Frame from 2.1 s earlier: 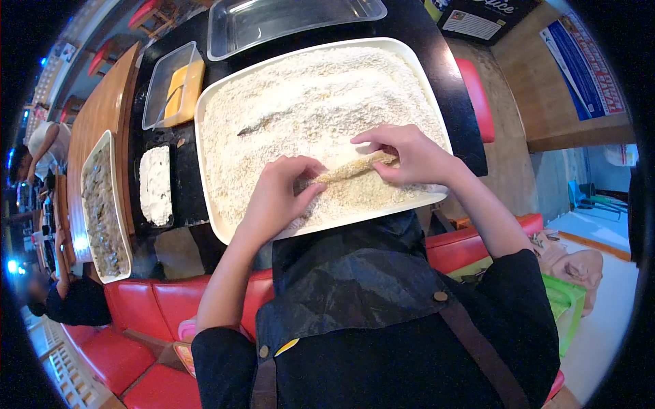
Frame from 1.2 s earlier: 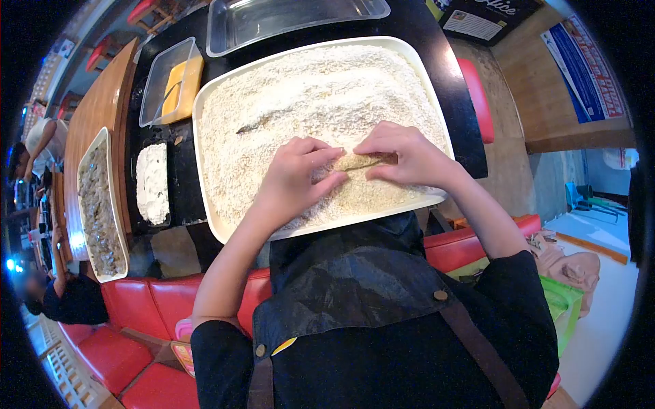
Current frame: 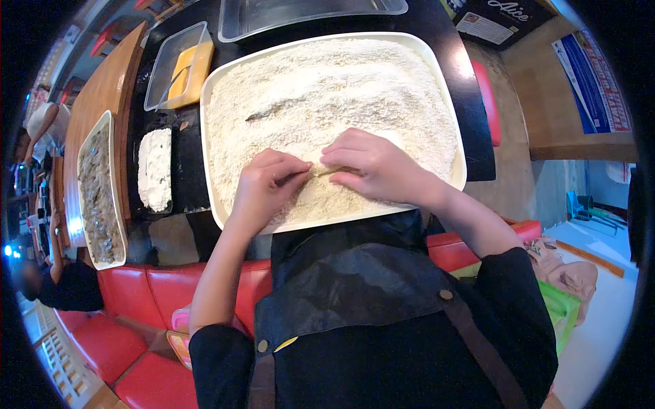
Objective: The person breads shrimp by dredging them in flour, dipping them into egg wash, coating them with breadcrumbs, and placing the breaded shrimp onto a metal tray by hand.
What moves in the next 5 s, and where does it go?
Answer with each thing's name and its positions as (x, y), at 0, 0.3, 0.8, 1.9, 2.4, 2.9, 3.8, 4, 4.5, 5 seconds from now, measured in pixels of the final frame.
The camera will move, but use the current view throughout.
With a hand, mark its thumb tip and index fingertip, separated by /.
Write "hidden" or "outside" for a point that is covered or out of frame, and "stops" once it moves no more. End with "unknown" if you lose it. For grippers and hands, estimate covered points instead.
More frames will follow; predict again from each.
breadcrumb-coated shrimp: (323, 168) (306, 172) (340, 163) (349, 157) (361, 157) (382, 151) (388, 133) (389, 139) (390, 135) (391, 132)
left hand: (305, 179)/(305, 165) (292, 182)/(293, 173) (301, 178)/(298, 169) (317, 166)/(322, 149) (315, 190)/(318, 163) (394, 177)/(408, 126) (383, 141)/(391, 107) (380, 154)/(379, 135) (396, 189)/(417, 132) (401, 171)/(410, 116)
right hand: (337, 179)/(327, 161) (317, 181)/(310, 175) (378, 170)/(368, 146) (370, 171)/(364, 143) (394, 127)/(392, 96) (433, 90)/(429, 66) (419, 115)/(414, 93) (404, 149)/(393, 126) (432, 108)/(425, 73) (441, 92)/(436, 75)

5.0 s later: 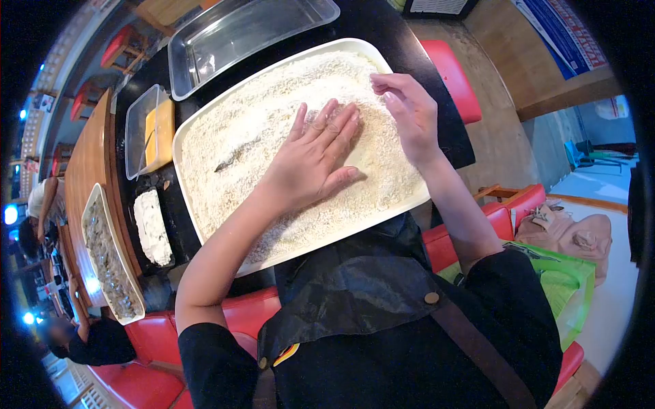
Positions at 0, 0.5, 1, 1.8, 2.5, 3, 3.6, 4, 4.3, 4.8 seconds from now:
breadcrumb-coated shrimp: (347, 149) (347, 145) hidden hidden (291, 206) (291, 204) (292, 200) (304, 182) (299, 187) (295, 188)
left hand: (367, 184)/(363, 126) (341, 162)/(335, 124) (367, 186)/(363, 135) (366, 185)/(359, 126) (284, 215)/(279, 206) (285, 215)/(279, 211) (284, 211)/(277, 201) (279, 214)/(275, 205) (257, 210)/(254, 200) (276, 209)/(273, 199)
right hand: (384, 94)/(375, 78) (366, 137)/(360, 117) (380, 117)/(361, 95) (379, 109)/(366, 93) (299, 211)/(286, 203) (297, 208)/(286, 201) (298, 206)/(284, 196) (340, 168)/(311, 159) (333, 173)/(308, 160) (326, 182)/(306, 172)

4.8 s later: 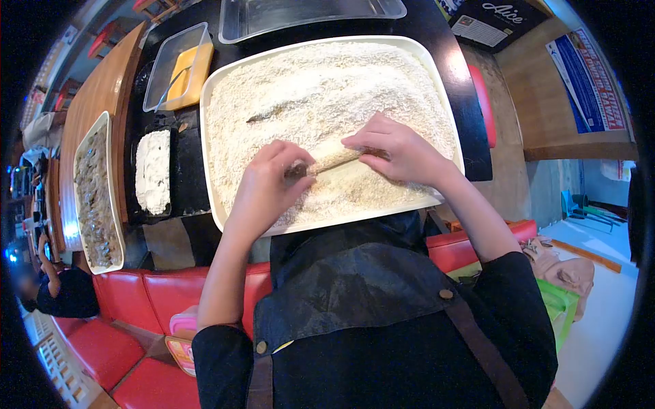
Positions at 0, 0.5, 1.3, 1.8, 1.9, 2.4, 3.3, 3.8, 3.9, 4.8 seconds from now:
breadcrumb-coated shrimp: (334, 157) (325, 168) (356, 154) hidden hidden hidden hidden (389, 136) (388, 137) (391, 145)
left hand: (309, 173)/(309, 163) (306, 180)/(305, 165) (320, 176)/(320, 155) (384, 203)/(403, 157) (386, 184)/(400, 136) unknown
right hand: (363, 160)/(348, 145) (330, 177)/(324, 162) (385, 156)/(373, 138) (409, 108)/(405, 81) (421, 106)/(417, 82) (427, 98)/(423, 79) (429, 92)/(425, 76) (396, 144)/(382, 123) (395, 146)/(380, 123) (430, 92)/(428, 76)

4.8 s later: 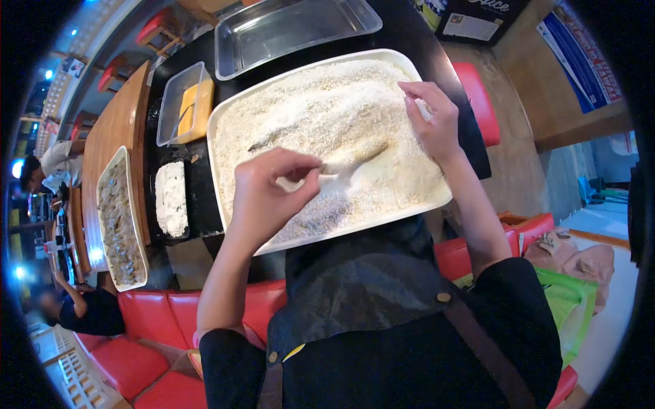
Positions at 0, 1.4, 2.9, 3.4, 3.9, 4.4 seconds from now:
breadcrumb-coated shrimp: (353, 158) (235, 44) (232, 51) stops
breadcrumb-coated shrimp: (276, 137) (276, 137) (312, 143) (273, 128) (239, 121) (342, 154)
left hand: (313, 174)/(315, 162) (239, 55)/(238, 56) (296, 172)/(286, 145) (281, 135)/(277, 120) (245, 123)/(250, 100) (345, 155)/(344, 134)
right hand: (408, 99)/(402, 84) (411, 98)/(405, 85) (355, 133)/(340, 114) (344, 228)/(320, 215) (313, 159)/(281, 153) (351, 87)/(340, 79)

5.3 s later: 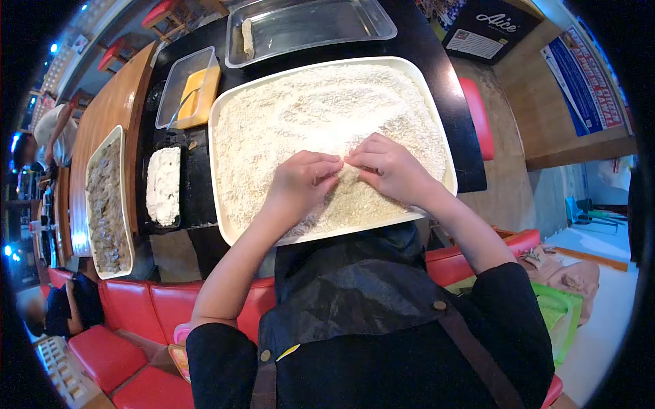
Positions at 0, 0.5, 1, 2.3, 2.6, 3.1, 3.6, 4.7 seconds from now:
breadcrumb-coated shrimp: (344, 164) (340, 184) (336, 180) (343, 171) (336, 182) (335, 178) (331, 181) (343, 177)
left hand: (333, 179)/(338, 165) (310, 202)/(310, 180) (312, 194)/(315, 175) (319, 195)/(321, 169) (330, 194)/(327, 176) (320, 193)/(320, 180) (308, 197)/(309, 178) (329, 194)/(332, 171)
right hand: (360, 180)/(349, 160) (369, 189)/(353, 169) (360, 182)/(351, 166) (364, 176)/(350, 158) (349, 189)/(344, 170) (352, 182)/(347, 169) (359, 187)/(350, 167) (360, 185)/(351, 173)

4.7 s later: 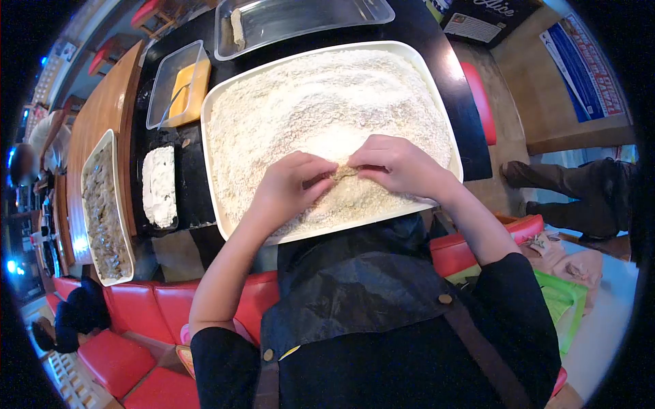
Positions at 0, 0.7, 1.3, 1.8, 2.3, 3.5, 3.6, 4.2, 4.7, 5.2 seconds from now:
breadcrumb-coated shrimp: (344, 169) (339, 166) (341, 165) (343, 166) (362, 149) (348, 148) (345, 149) (350, 131) (353, 133) hidden
left hand: (330, 187)/(333, 163) (323, 182)/(322, 164) (311, 183)/(307, 164) (318, 192)/(314, 167) (371, 168)/(380, 122) (337, 170)/(331, 147) (338, 168)/(333, 143) (353, 159)/(353, 105) (361, 157)/(355, 103) (376, 179)/(382, 128)
right hand: (362, 177)/(353, 164) (354, 175)/(341, 155) (369, 171)/(356, 151) (378, 174)/(363, 152) (390, 119)/(387, 92) (369, 147)/(352, 131) (369, 148)/(351, 133) (388, 105)/(382, 79) (395, 95)/(388, 76) (398, 92)/(391, 76)

